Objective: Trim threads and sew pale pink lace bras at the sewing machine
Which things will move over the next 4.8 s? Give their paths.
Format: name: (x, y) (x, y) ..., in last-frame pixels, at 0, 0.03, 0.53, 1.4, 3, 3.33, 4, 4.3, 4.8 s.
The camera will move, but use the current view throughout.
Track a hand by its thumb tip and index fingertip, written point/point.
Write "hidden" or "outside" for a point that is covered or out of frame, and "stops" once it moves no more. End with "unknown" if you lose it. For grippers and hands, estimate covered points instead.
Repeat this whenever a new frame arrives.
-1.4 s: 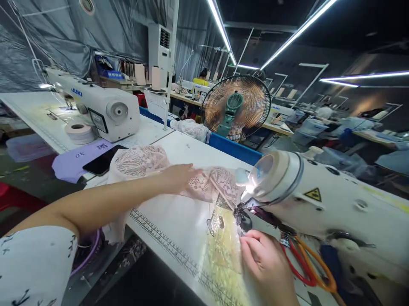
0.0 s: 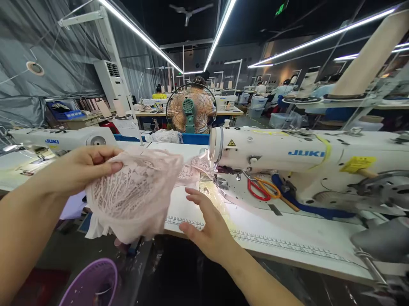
pale pink lace bra: (134, 194) (140, 197) (183, 203) (206, 233) (184, 181) (185, 192) (180, 195) (182, 192) (182, 191)
left hand: (123, 163)/(135, 153) (127, 166)/(141, 154) (161, 187)/(155, 177) (199, 228)/(209, 221) (178, 174)/(170, 169) (182, 214)/(187, 220) (180, 216)/(187, 219) (189, 211)/(191, 215) (183, 211)/(186, 217)
right hand: (182, 221)/(186, 200) (178, 224)/(185, 199) (212, 219)/(217, 231) (214, 231)/(222, 249) (240, 190)/(236, 192) (249, 223)/(242, 225) (252, 231)/(246, 232) (252, 220)/(247, 220) (218, 230)/(213, 227)

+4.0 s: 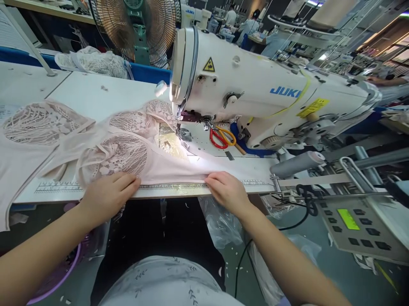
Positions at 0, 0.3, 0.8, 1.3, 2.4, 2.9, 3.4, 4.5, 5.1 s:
pale pink lace bra: (125, 160) (130, 154) (127, 153) (127, 154) (133, 153) (135, 152) (140, 152) (126, 158) (118, 167)
left hand: (130, 184)/(141, 184) (141, 176)/(145, 178) (133, 177)/(139, 182) (133, 182)/(138, 183) unknown
right hand: (209, 180)/(203, 181) (210, 170)/(204, 170) (177, 188)/(172, 186) (181, 179)/(177, 179) (204, 174)/(199, 168) (207, 174)/(208, 176) (207, 174)/(207, 176) (140, 193)/(134, 188) (142, 195)/(137, 191)

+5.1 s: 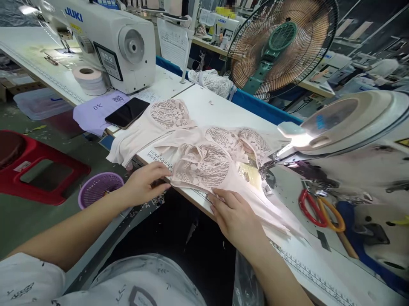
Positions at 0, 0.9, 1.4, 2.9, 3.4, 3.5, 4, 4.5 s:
pale pink lace bra: (210, 167) (217, 162) (221, 228) (221, 249) (229, 249) (223, 249) (212, 243) (216, 242)
small gray metal blade: (323, 240) (323, 240) (323, 240) (323, 240) (336, 240) (334, 238) (227, 215) (217, 168)
left hand: (166, 180)/(173, 177) (177, 175)/(189, 162) (220, 204)/(231, 202) (210, 183)/(214, 166) (206, 187)/(210, 183) (205, 190)/(208, 186) (210, 193)/(216, 175) (203, 195)/(211, 177)
right hand: (214, 204)/(208, 196) (239, 188)/(227, 185) (247, 205)/(236, 203) (267, 273)/(263, 283) (329, 233)/(326, 234) (325, 232)/(324, 234) (233, 227)/(230, 227) (221, 172)/(222, 179)

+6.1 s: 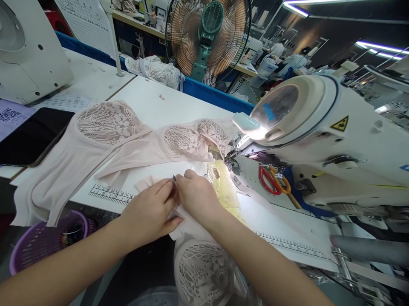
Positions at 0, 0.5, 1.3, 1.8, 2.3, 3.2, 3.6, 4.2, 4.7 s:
pale pink lace bra: (199, 259) (201, 263) (201, 265) (201, 272) (199, 267) (201, 269) (203, 266) stops
small gray metal blade: (175, 178) (179, 185) (178, 182) (198, 210) (179, 186) (186, 194) (184, 191) (197, 200) (208, 211)
left hand: (179, 215)/(180, 192) (180, 217)/(180, 193) (176, 228)/(180, 192) (174, 226)/(174, 191) (173, 237)/(186, 200) (167, 237)/(190, 204) (166, 234)/(189, 203) (168, 233)/(189, 203) (169, 233)/(189, 204)
right hand: (182, 186)/(178, 189) (190, 194)/(185, 198) (185, 191)/(181, 190) (203, 213)/(198, 218) (184, 191)/(180, 188) (195, 201)/(187, 197) (192, 200)/(186, 198) (207, 208)/(198, 204) (215, 218)/(211, 225)

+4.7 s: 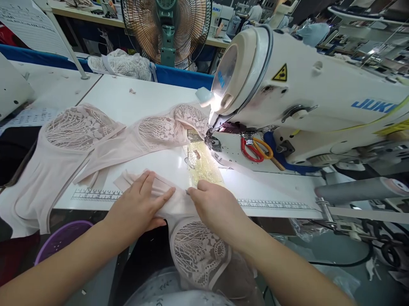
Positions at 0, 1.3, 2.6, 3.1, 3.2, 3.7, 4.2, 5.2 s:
pale pink lace bra: (194, 241) (184, 243) (173, 231) (178, 225) stops
small gray metal blade: (188, 191) (183, 197) (181, 210) (160, 175) (157, 173) (164, 177) (157, 173) (187, 185)
left hand: (159, 219)/(172, 189) (164, 237)/(181, 202) (161, 215)/(166, 182) (167, 218)/(166, 184) (168, 218)/(166, 184) (167, 219)/(167, 184) (167, 218)/(167, 185) (170, 206)/(169, 188)
right hand: (195, 196)/(193, 203) (191, 203)/(188, 204) (190, 216)/(185, 221) (169, 178)/(166, 180) (163, 176)/(161, 178) (175, 182)/(171, 186) (170, 180)/(166, 182) (191, 189)/(190, 197)

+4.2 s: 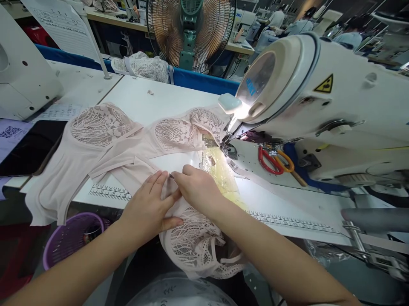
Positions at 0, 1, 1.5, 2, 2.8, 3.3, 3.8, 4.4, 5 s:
pale pink lace bra: (189, 232) (192, 234) (193, 236) (194, 233) (197, 231) (193, 231) (181, 224) (186, 220) (189, 217)
small gray metal blade: (171, 175) (203, 191) (187, 186) (196, 190) (204, 196) (221, 207) (200, 191) (220, 204) (222, 208)
left hand: (178, 222)/(181, 188) (184, 211)/(183, 192) (185, 210)/(192, 195) (184, 208)/(193, 196) (186, 209)/(194, 197) (181, 202)/(192, 192) (202, 226)/(205, 202) (201, 234)/(209, 207) (202, 228)/(208, 205)
right hand: (184, 184)/(179, 185) (207, 195)/(205, 204) (195, 193)/(189, 189) (207, 198)/(200, 197) (219, 208)/(209, 206) (229, 209)/(225, 218) (210, 197)/(201, 193) (231, 211)/(222, 210) (232, 215)/(224, 215)

